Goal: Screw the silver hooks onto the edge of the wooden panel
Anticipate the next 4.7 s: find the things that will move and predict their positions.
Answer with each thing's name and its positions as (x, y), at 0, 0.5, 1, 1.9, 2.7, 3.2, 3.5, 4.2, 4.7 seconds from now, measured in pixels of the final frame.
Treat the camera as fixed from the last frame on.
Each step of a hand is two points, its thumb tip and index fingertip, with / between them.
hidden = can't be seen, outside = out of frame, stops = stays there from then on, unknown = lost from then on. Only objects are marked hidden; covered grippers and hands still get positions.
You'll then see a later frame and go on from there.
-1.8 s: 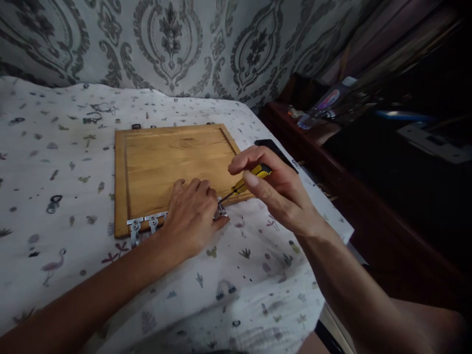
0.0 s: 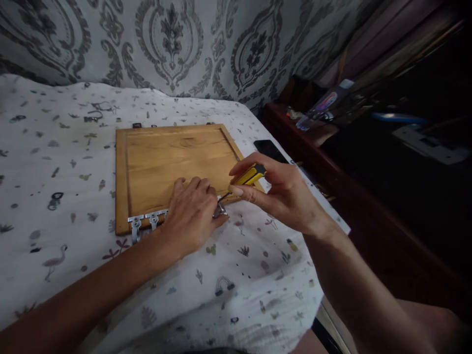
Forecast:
yellow and black screwdriver: (245, 180) (244, 180) (247, 183) (243, 181) (255, 180) (251, 181) stops
right hand: (229, 190)/(235, 185) (227, 191)/(238, 189) (231, 194)/(227, 179) (223, 186)/(234, 191) (239, 178)/(242, 184) (233, 181)/(237, 187) (230, 183)/(235, 187) (225, 178)/(240, 194) (238, 182)/(231, 176)

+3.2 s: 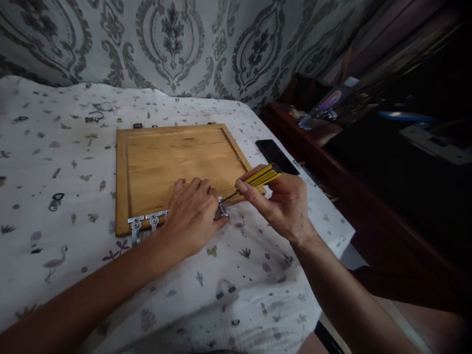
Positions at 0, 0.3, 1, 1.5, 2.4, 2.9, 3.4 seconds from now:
yellow and black screwdriver: (252, 182) (250, 182) (247, 181) (250, 182) (256, 183) (268, 168) (275, 165)
right hand: (234, 183)/(238, 188) (231, 184)/(236, 188) (226, 179)/(242, 195) (240, 184)/(232, 177) (249, 176)/(244, 180) (275, 151)/(262, 162) (286, 145)/(272, 159)

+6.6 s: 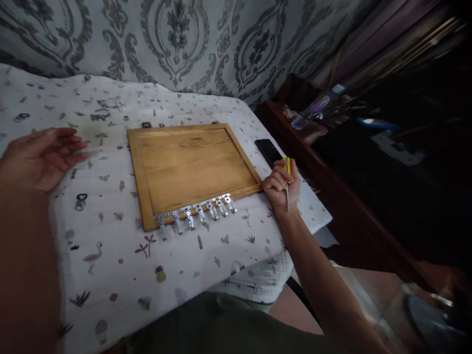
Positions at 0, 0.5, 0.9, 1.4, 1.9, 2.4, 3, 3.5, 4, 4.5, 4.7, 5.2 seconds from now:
yellow and black screwdriver: (288, 177) (289, 178) (294, 177) (287, 177) (281, 154) (278, 142) (263, 151) (295, 209) (267, 202) (255, 205) stops
silver metal hook: hidden hidden hidden hidden hidden hidden (205, 146) (266, 204) (250, 196) (241, 197) stops
right hand: (292, 159)/(289, 165) (295, 161)/(291, 168) (296, 157)/(296, 166) (307, 188)/(241, 206) unknown

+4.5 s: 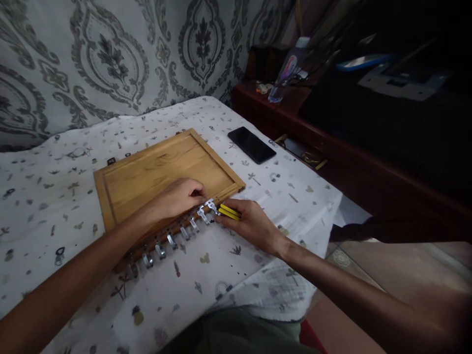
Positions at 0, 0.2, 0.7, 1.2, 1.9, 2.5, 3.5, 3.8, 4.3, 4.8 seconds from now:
yellow and black screwdriver: (229, 211) (228, 211) (227, 212) (227, 213) (232, 203) (230, 204) (236, 203) (231, 215) (232, 217) (233, 213)

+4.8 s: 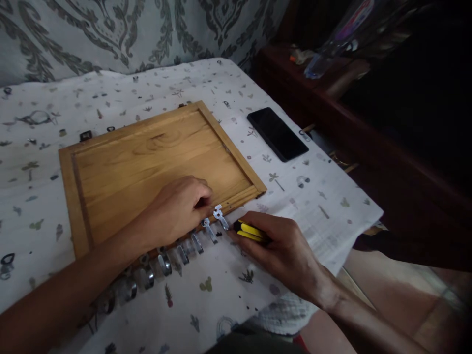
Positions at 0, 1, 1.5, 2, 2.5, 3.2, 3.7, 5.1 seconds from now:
yellow and black screwdriver: (250, 231) (282, 210) (284, 213) (285, 219) (284, 216) (283, 217) (284, 217) (290, 218)
left hand: (206, 207)/(202, 216) (205, 207)/(204, 216) (206, 206)/(203, 215) (205, 207)/(202, 215) (206, 207)/(202, 215) (206, 207)/(204, 215) (188, 195)/(181, 212) (230, 231)/(209, 217)
right hand: (234, 231)/(241, 241) (286, 212)/(261, 207) (285, 220)/(264, 210) (285, 226)/(262, 213) (290, 222)/(265, 208) (277, 224)/(261, 208) (278, 223)/(263, 214) (282, 225)/(267, 215)

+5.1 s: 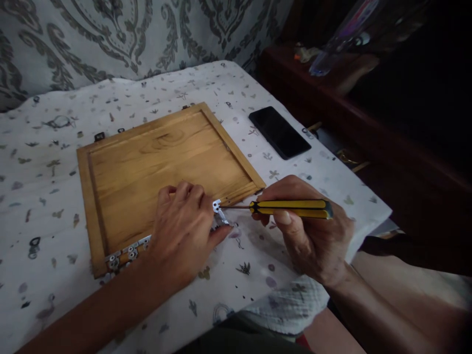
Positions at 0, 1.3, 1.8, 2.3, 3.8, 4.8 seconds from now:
left hand: (228, 224)/(209, 211) (39, 192)/(57, 182) (60, 152)/(49, 142) (58, 149)/(49, 141) (210, 204)/(210, 206) (214, 205)/(213, 205)

